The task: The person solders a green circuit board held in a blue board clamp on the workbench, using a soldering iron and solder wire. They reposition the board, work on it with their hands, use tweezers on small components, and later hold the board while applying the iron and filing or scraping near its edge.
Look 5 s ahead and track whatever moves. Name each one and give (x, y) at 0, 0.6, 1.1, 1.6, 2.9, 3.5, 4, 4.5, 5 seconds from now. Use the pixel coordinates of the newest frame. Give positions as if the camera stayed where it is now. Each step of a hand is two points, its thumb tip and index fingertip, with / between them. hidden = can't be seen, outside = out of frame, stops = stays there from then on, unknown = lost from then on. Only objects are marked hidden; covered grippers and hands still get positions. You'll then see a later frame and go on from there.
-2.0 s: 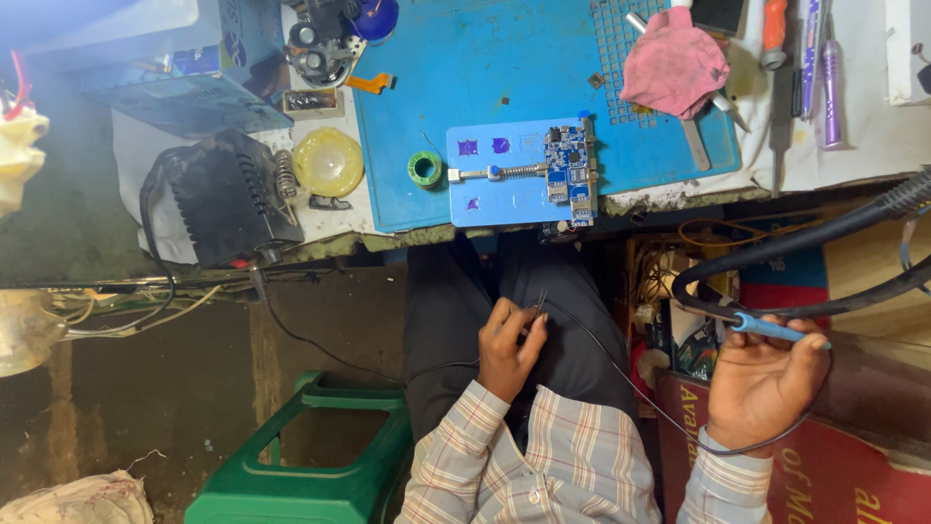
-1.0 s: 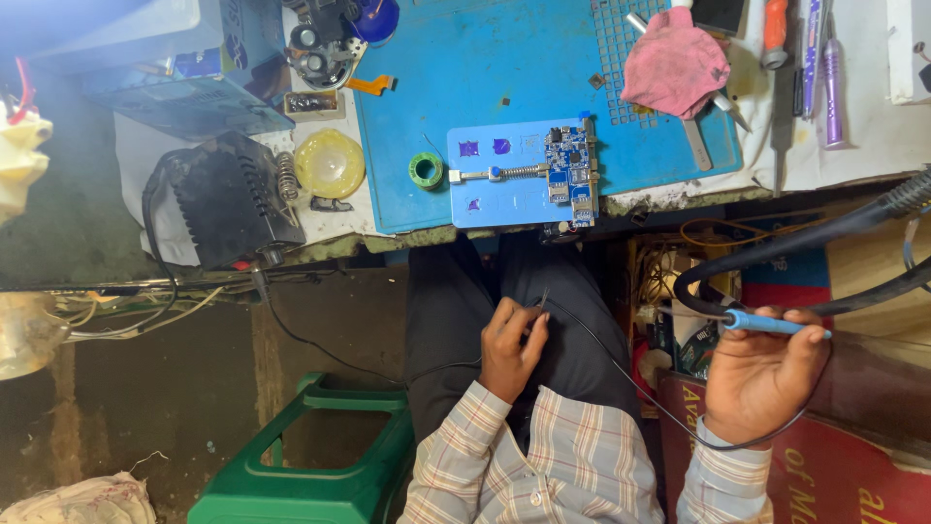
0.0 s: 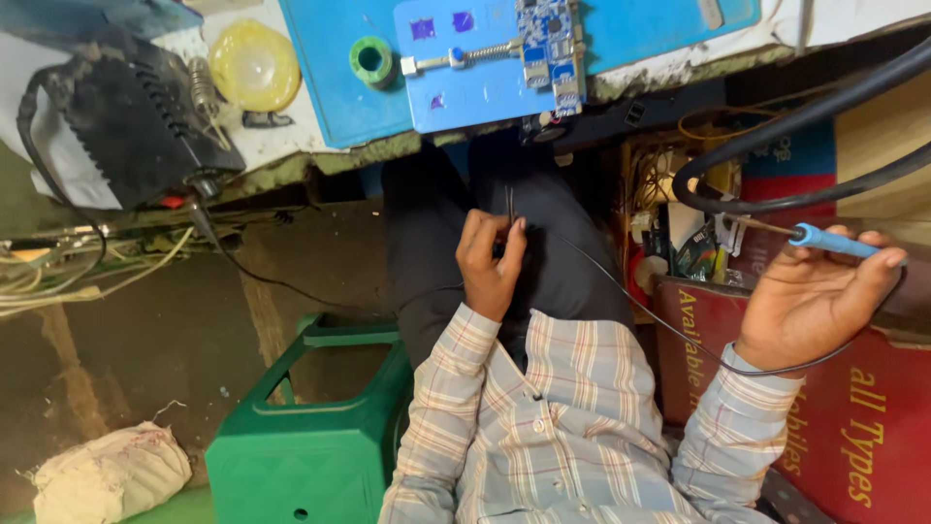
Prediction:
blue-handled soldering iron: (815, 237) (789, 242) (779, 253) (776, 253) (768, 267) (766, 221) (783, 196) (784, 194) (770, 175)
metal tweezers: (511, 215) (509, 213) (511, 215) (513, 216) (517, 225) (553, 177) (565, 167) (508, 204) outside
left hand: (520, 222)/(512, 225) (517, 225)/(512, 226) (519, 226)/(513, 228) (522, 226)/(514, 227) (532, 228)/(521, 228) (560, 181)/(551, 173) (573, 171)/(563, 162) (509, 199)/(501, 175) outside
right hand: (889, 268)/(859, 257) (868, 274)/(841, 262) (863, 278)/(837, 272) (860, 276)/(833, 270) (859, 310)/(839, 292) (882, 266)/(858, 245) (887, 278)/(893, 253) (884, 269)/(890, 244) (869, 252)/(871, 222)

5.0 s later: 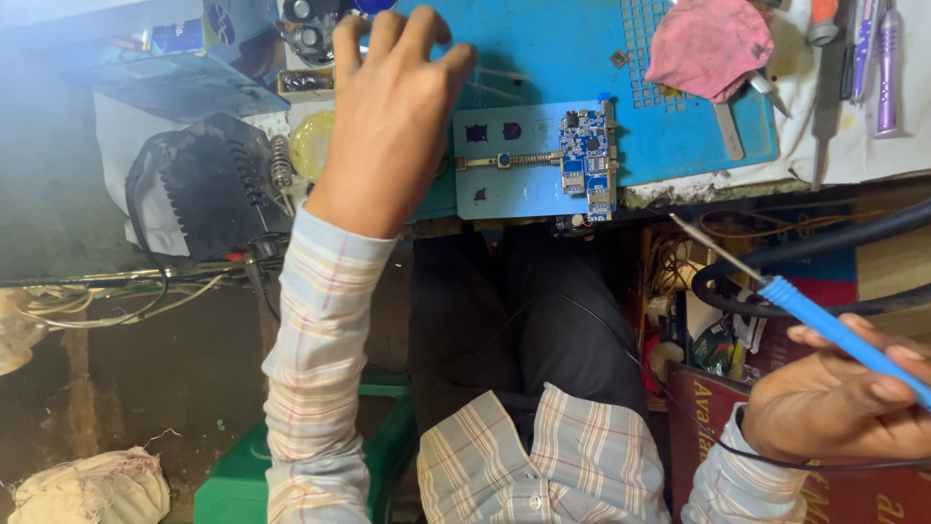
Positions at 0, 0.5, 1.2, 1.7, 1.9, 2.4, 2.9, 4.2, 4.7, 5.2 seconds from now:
blue-handled soldering iron: (788, 297) (798, 301) (693, 272) (666, 265) (662, 261) (696, 217) (674, 236) (658, 236) (677, 243) (636, 268)
left hand: (436, 78)/(473, 34) (516, 250)/(506, 208) (522, 216)/(513, 206) stops
right hand: (889, 391)/(891, 357) (906, 365)/(861, 328) (726, 307)/(745, 301) (682, 284)/(705, 277) (676, 281)/(699, 270) (725, 238)/(741, 212) (697, 271)/(700, 250) (666, 263)/(678, 237) (698, 252)/(713, 253) (641, 296)/(658, 282)

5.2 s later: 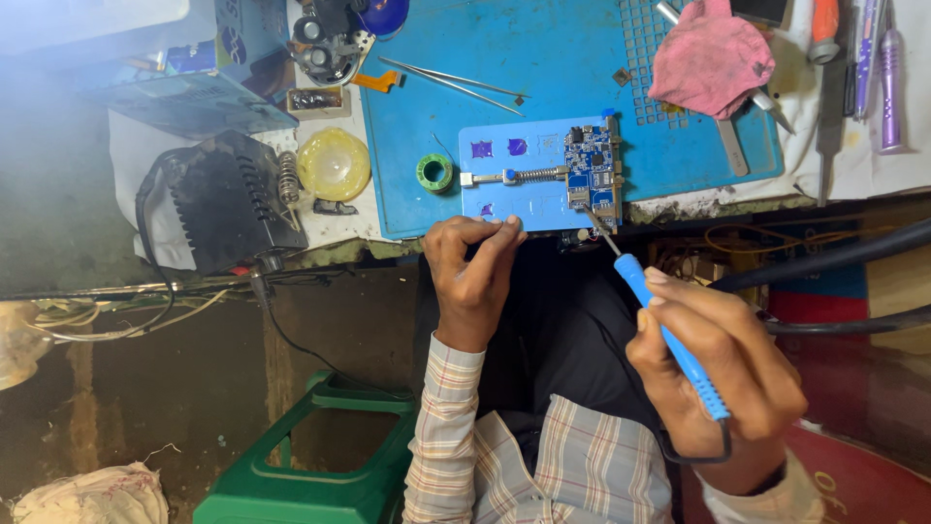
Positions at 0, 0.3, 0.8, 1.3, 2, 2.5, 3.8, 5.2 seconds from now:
blue-handled soldering iron: (640, 284) (822, 312) (713, 312) (699, 307) (693, 299) (688, 307) stops
right hand: (646, 313)/(663, 299) (806, 360)/(833, 343) (741, 358)/(766, 348) (723, 337)/(745, 326) (717, 329)/(733, 315) (709, 339)/(731, 331) (717, 342)/(735, 330) (714, 334)/(734, 329)

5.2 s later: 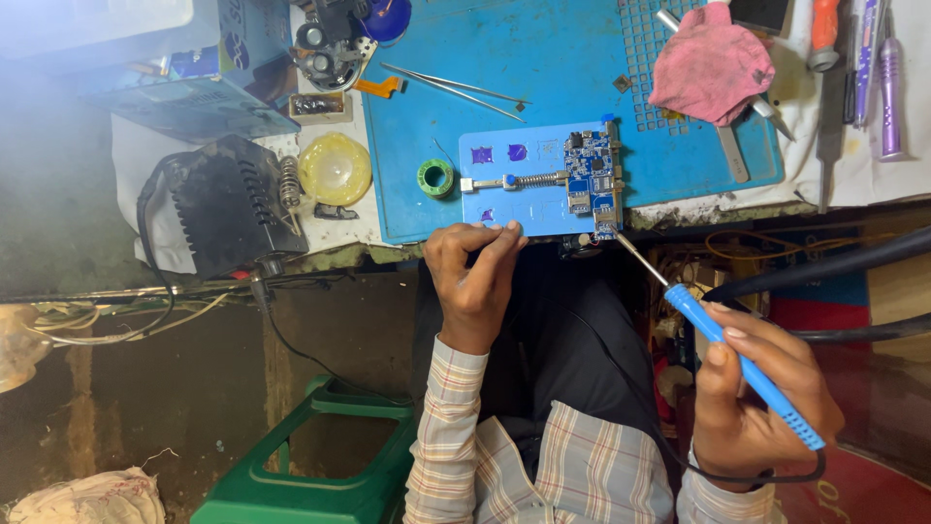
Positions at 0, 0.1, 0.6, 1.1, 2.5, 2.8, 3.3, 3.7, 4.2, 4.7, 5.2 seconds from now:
blue-handled soldering iron: (695, 313) (694, 313) (704, 301) (710, 311) (691, 305) (701, 300) (719, 290) (881, 354) (764, 340) (789, 320) (775, 283)
right hand: (715, 340)/(736, 335) (715, 340)/(736, 331) (730, 323)/(741, 321) (741, 331)/(753, 331) (716, 321)/(729, 325) (733, 317)/(745, 318) (764, 313)/(775, 311) outside/(925, 390) (794, 394)/(821, 378) (808, 365)/(825, 354) (807, 309)/(815, 309)

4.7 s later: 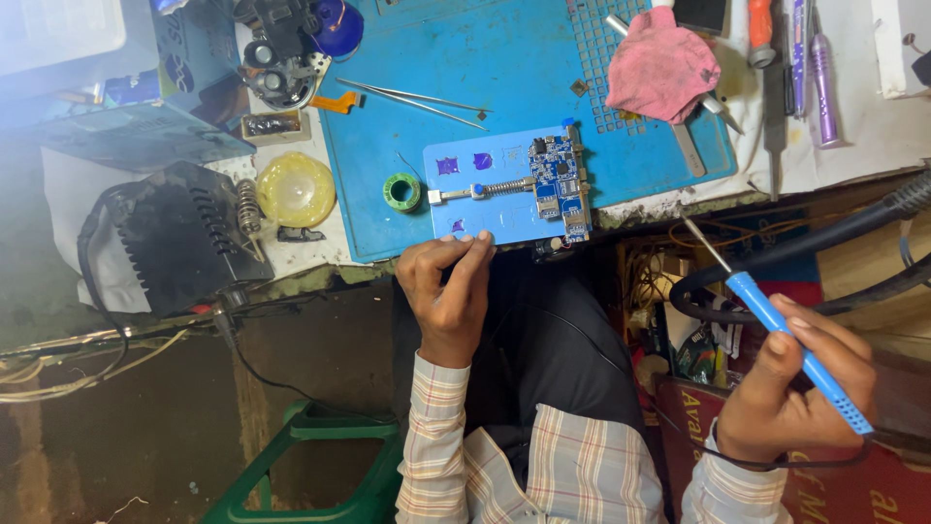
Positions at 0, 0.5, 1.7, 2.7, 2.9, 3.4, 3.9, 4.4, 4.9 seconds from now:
blue-handled soldering iron: (756, 303) (741, 269) (742, 282) (648, 235) (620, 238) stops
flat metal file: (774, 115) (774, 115) (774, 115) (774, 115) (773, 102) (797, 117) (681, 241) (657, 244) (672, 232)
left hand: (492, 245)/(486, 237) (493, 245)/(487, 235) (491, 242)/(487, 235) (648, 249)/(650, 237) (626, 244)/(623, 239) (626, 243)/(623, 236) stops
right hand: (778, 344)/(792, 332) (772, 292)/(779, 291) (786, 304)/(779, 307) (801, 300)/(788, 304) (768, 142)/(792, 130) (789, 193)/(791, 190) (685, 288)/(671, 300) (667, 283)/(651, 299) (677, 278)/(660, 295)

